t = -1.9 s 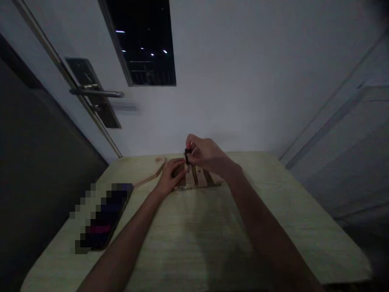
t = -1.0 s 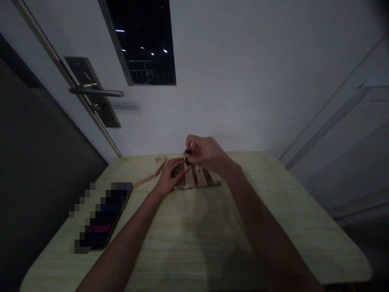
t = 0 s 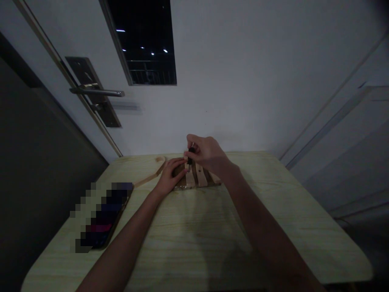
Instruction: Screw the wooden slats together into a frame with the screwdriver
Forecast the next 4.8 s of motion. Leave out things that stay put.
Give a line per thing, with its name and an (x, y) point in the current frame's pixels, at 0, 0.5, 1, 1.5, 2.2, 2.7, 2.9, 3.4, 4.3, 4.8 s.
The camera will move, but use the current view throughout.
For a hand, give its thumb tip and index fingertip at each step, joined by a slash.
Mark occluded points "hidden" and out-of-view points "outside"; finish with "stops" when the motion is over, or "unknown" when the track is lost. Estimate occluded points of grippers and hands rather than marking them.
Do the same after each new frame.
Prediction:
right hand: (186, 155)/(189, 151) (192, 152)/(189, 148) (186, 154)/(191, 150) (186, 153)/(188, 150) (186, 156)/(191, 154) (185, 153)/(179, 152) (190, 151)/(181, 148) (181, 154)/(184, 152) (182, 154)/(185, 152) (187, 151)/(189, 150)

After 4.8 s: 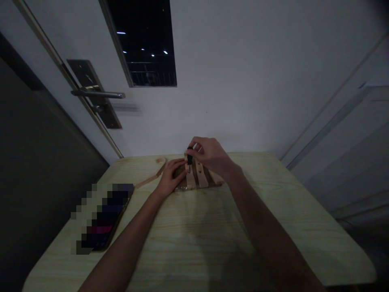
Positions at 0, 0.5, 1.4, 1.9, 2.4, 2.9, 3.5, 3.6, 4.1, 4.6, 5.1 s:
right hand: (188, 152)/(189, 151) (184, 152)/(183, 155) (183, 152)/(187, 152) (191, 154)/(181, 148) (184, 155)/(187, 152) (193, 155)/(181, 149) (188, 155)/(181, 147) (192, 154)/(181, 147) (187, 157)/(184, 151) (190, 155)/(180, 145) (184, 157)/(184, 153)

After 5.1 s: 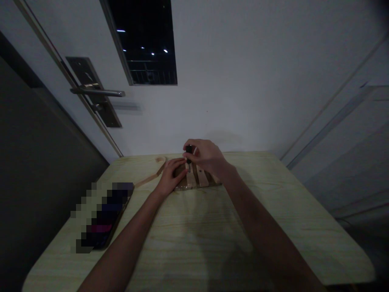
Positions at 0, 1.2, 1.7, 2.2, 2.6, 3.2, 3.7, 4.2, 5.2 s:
small black-handled screwdriver: (188, 152) (188, 154) (189, 152) (190, 154) (191, 154) (193, 153) (191, 154) (189, 154) (205, 146)
right hand: (184, 156)/(184, 152) (191, 152)/(181, 144) (187, 152)/(182, 148) (190, 154)/(182, 149) (183, 156)/(189, 152) (194, 156)/(188, 150) (182, 158)/(187, 154) (188, 155)/(182, 153) (196, 150)/(197, 150)

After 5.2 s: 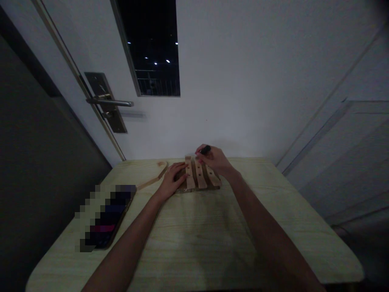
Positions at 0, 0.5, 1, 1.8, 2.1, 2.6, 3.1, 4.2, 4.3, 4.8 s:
small black-handled screwdriver: (205, 151) (214, 177) (214, 181) (221, 180) (221, 180) (221, 180) (210, 184) (219, 175) stops
curved wooden slat: (159, 178) (159, 178) (159, 178) (159, 178) (159, 178) (159, 178) (159, 178) (174, 167) (178, 167) (184, 170)
left hand: (187, 175)/(189, 165) (195, 183)/(195, 165) (198, 189)/(199, 182) (191, 187)/(194, 177) (200, 188)/(203, 180) (199, 187)/(199, 180) (188, 185)/(191, 175) (173, 176)/(171, 170) (176, 177)/(175, 172) (176, 182)/(181, 176)
right hand: (196, 154)/(197, 155) (206, 180)/(206, 176) (201, 190)/(204, 185) (207, 190)/(211, 179) (209, 187)/(211, 180) (207, 191)/(211, 178) (200, 192)/(199, 185) (206, 174)/(206, 174) stops

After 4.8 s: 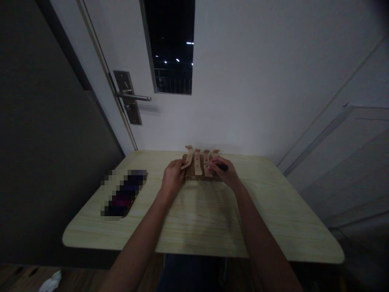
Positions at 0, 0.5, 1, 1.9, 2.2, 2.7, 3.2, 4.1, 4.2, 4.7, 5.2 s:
small black-handled screwdriver: (221, 166) (222, 165) (217, 151) (198, 153) (203, 156) (210, 149) (212, 162) (208, 164) (207, 164) (205, 164) (208, 154)
wooden base with attached slats: (204, 166) (203, 167) (203, 167) (206, 170) (212, 172) (211, 170) (212, 168) (209, 168) (208, 168) stops
curved wooden slat: (190, 160) (189, 163) (188, 162) (194, 167) (201, 171) (199, 167) (199, 164) (197, 165) (196, 165) stops
left hand: (183, 170)/(187, 165) (187, 174)/(192, 163) (186, 173)/(190, 163) (200, 182)/(194, 162) (206, 187)/(199, 167) (204, 184)/(197, 165) (197, 184)/(196, 160) (183, 160)/(185, 160) (182, 160)/(184, 160) (190, 155)/(192, 154) (189, 154)/(190, 154)
right hand: (210, 164)/(210, 166) (212, 161)/(209, 164) (208, 150)/(199, 144) (197, 155)/(193, 154) (203, 158)/(198, 155) (210, 152)/(204, 149) (208, 163)/(209, 165) (207, 167)/(205, 166) (207, 167)/(205, 167) (205, 167)/(203, 167) (205, 156)/(202, 155)

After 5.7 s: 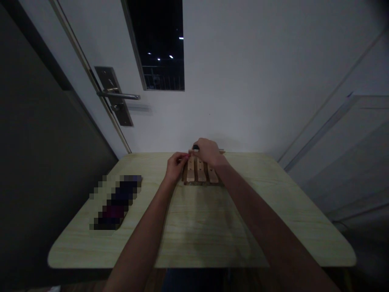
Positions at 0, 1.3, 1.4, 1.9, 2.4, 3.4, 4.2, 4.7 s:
small black-handled screwdriver: (196, 148) (195, 147) (195, 147) (196, 148) (204, 134) (204, 135) (204, 135) (199, 142)
right hand: (192, 151)/(194, 148) (191, 151)/(193, 147) (190, 151)/(194, 148) (190, 152)/(194, 148) (195, 128)/(194, 136) (194, 130)/(194, 139) (195, 130)/(194, 139) (193, 131)/(196, 143)

